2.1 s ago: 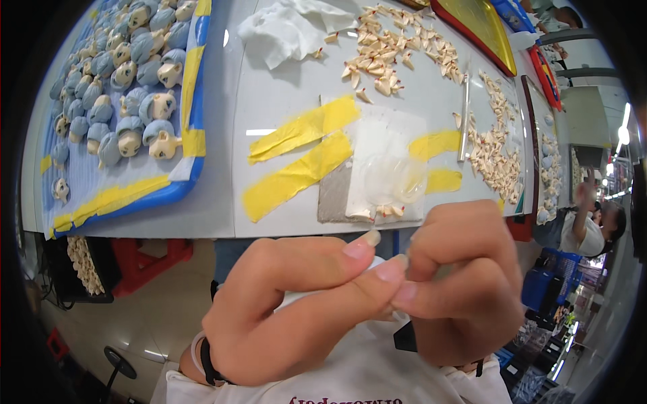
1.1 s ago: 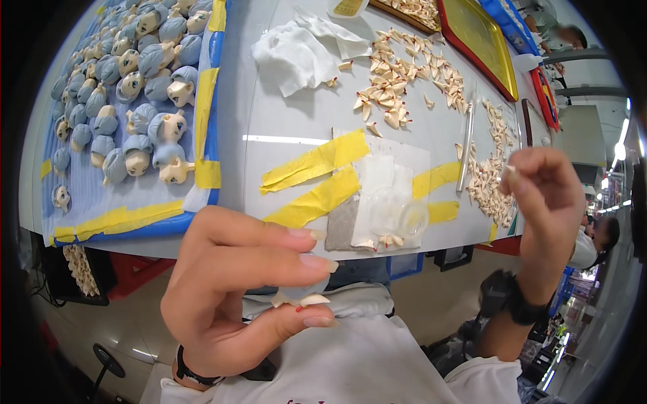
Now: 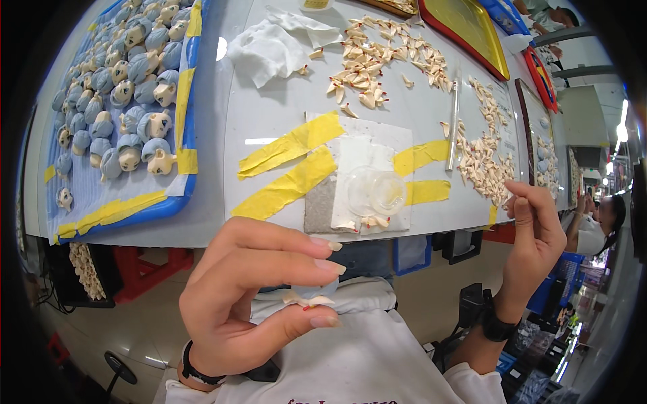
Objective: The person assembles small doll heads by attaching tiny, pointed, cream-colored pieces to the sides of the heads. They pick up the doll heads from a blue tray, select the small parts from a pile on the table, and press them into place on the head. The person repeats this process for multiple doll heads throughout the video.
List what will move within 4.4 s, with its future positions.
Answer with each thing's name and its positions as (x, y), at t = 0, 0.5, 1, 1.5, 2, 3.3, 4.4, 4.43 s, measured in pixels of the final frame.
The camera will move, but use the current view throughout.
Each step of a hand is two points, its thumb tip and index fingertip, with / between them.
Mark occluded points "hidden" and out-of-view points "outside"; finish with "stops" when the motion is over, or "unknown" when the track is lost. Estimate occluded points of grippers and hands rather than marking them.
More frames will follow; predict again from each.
blue-haired doll head: (312, 292) (304, 293) (302, 275) (339, 284) (347, 299) hidden hidden hidden
blue-haired doll head: hidden hidden hidden hidden hidden (135, 142) (279, 254) (279, 256)
pointed cream doll ear: (320, 301) (301, 287) (280, 270) (308, 279) (320, 302) hidden hidden hidden
pointed cream doll ear: (510, 202) (467, 188) (407, 197) (411, 273) (365, 298) hidden hidden hidden
pointed cream doll ear: hidden hidden hidden hidden hidden (486, 145) (393, 193) (395, 196)
left hand: (333, 320)/(311, 271) (328, 320)/(293, 268) (334, 325)/(300, 254) (364, 327)/(325, 238) (365, 333)/(328, 271) (120, 167)/(133, 122) (283, 285)/(265, 213) (291, 291)/(268, 212)
right hand: (521, 195)/(516, 190) (470, 194)/(487, 184) (428, 199)/(435, 195) (409, 279)/(436, 263) (375, 306)/(392, 284) (502, 147)/(502, 140) (428, 192)/(425, 176) (428, 193)/(426, 176)

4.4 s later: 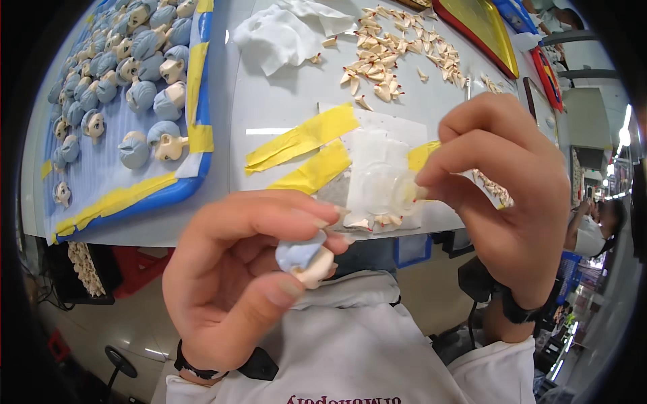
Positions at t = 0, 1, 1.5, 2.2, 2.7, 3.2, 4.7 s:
blue-haired doll head: (304, 259) (376, 318) (322, 270) (303, 267) (281, 263) (323, 276) (366, 302)
pointed cream doll ear: (418, 193) (399, 314) (348, 268) (327, 269) (292, 271) (336, 285) hidden
pointed cream doll ear: hidden hidden hidden (454, 71) (489, 98) (501, 203) (381, 296)
left hand: (322, 298)/(289, 208) (371, 301)/(381, 279) (339, 295)/(314, 234) (335, 298)/(299, 232) (307, 287)/(276, 231) (350, 309)/(328, 238) (386, 349)/(350, 268)
right hand: (450, 191)/(451, 175) (396, 288)/(425, 297) (430, 103)/(428, 86) (472, 78)/(468, 67) (506, 105)/(514, 94) (502, 205)/(513, 195) (397, 286)/(408, 283)

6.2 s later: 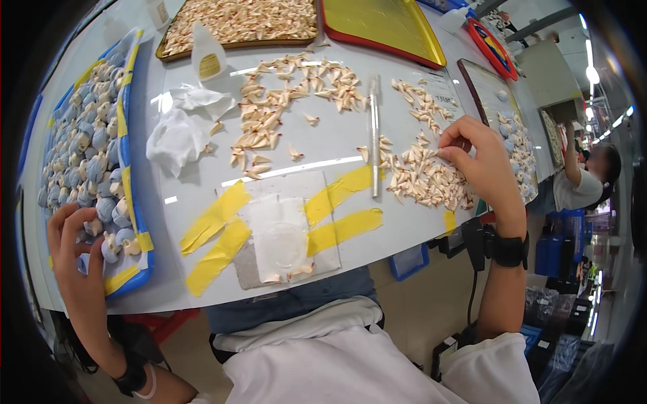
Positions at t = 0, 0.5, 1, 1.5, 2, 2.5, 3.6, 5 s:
blue-haired doll head: (92, 228) (68, 273) (219, 321) (223, 322) (264, 337) (213, 309) (239, 321) (264, 337)
pointed cream doll ear: (437, 153) (411, 172) (349, 217) (289, 261) (278, 344) (220, 311) (252, 327) (246, 340)
pointed cream doll ear: hidden hidden hidden hidden hidden hidden (370, 226) (291, 329)
left hand: (90, 243)/(86, 216) (72, 292)/(64, 268) (246, 359)/(209, 297) (254, 366)/(218, 288) (282, 368)/(250, 317) (251, 334)/(203, 288) (274, 371)/(244, 347) (288, 376)/(252, 303)
right hand: (449, 152)/(451, 142) (498, 157)/(489, 145) (365, 217)/(360, 205) (311, 246)/(288, 242) (287, 337)/(285, 341) (333, 150)/(335, 136) (368, 233)/(382, 203) (289, 340)/(306, 328)

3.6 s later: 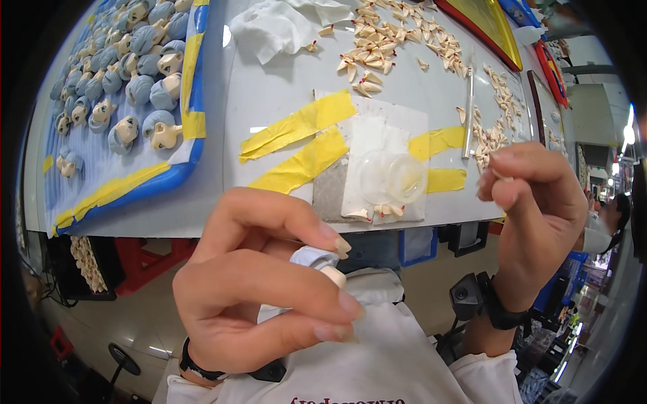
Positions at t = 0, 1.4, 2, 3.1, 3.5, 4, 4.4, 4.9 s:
blue-haired doll head: (315, 265) (367, 288) (371, 294) (418, 292) (405, 300) (408, 321) (395, 323) (301, 269)
pointed cream doll ear: (334, 275) (337, 292) (341, 301) hidden hidden hidden hidden hidden
pointed cream doll ear: (499, 177) (403, 279) (396, 293) (438, 301) (455, 297) (417, 332) (405, 332) (316, 295)
left hand: (348, 339)/(321, 303) (396, 344)/(352, 239) (387, 333)/(351, 267) (407, 293)/(425, 271) (387, 289)/(421, 276) (395, 344)/(404, 299) (383, 328)/(396, 303) (305, 313)/(278, 228)
right hand: (511, 179)/(505, 160) (394, 295)/(428, 277) (390, 288)/(420, 300) (426, 319)/(468, 285) (437, 307)/(481, 296) (412, 324)/(434, 328) (412, 329)/(420, 328) (550, 173)/(550, 159)

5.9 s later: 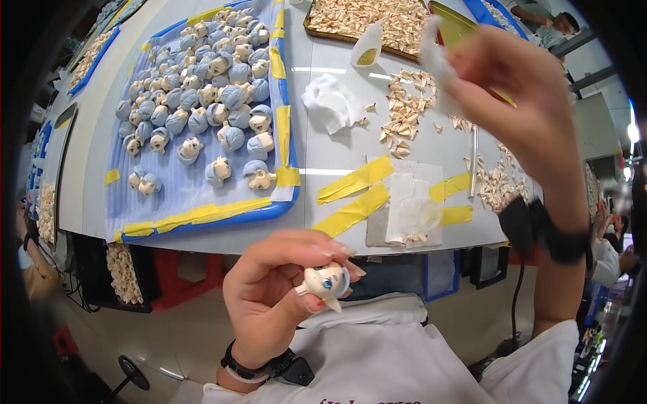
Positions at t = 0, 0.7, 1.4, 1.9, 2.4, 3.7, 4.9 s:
blue-haired doll head: (327, 281) (345, 314) (337, 299) (338, 299) (311, 291) (302, 290) (434, 331)
pointed cream doll ear: (333, 304) hidden hidden hidden (321, 313) (314, 312) (445, 338)
small white tissue: (437, 61) (352, 314) (348, 322) (363, 316) (428, 70) (380, 91) (380, 91)
left hand: (324, 303)/(309, 237) (342, 340)/(335, 273) (327, 322)/(329, 267) (334, 319)/(330, 266) (302, 319)/(300, 257) (297, 323)/(285, 249) (429, 366)/(426, 317)
right hand: (457, 86)/(466, 81) (419, 332)/(403, 340) (384, 333)/(364, 345) (394, 336)/(376, 344) (455, 85)/(450, 78) (463, 140)/(448, 103) (434, 338)/(470, 328)

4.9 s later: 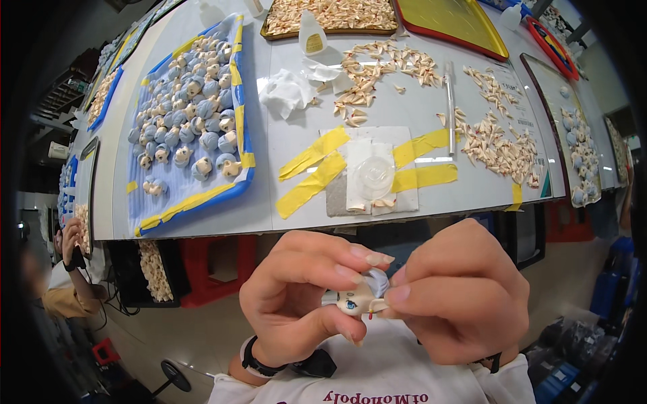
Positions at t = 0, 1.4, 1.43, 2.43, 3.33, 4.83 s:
blue-haired doll head: hidden (194, 160) (189, 164) (293, 225) (317, 235) (325, 244)
pointed cream doll ear: hidden (531, 146) (531, 144) (401, 176) (398, 240) (334, 253)
left hand: (362, 339)/(343, 274) (201, 173)/(199, 140) (196, 174)/(193, 143) (280, 225)/(294, 205) (331, 266)/(319, 207) (348, 277)/(312, 220)
right hand: (381, 309)/(400, 294) (539, 146)/(541, 140) (539, 142)/(541, 136) (417, 173)/(408, 156) (386, 250)/(426, 222) (435, 179)/(436, 164)

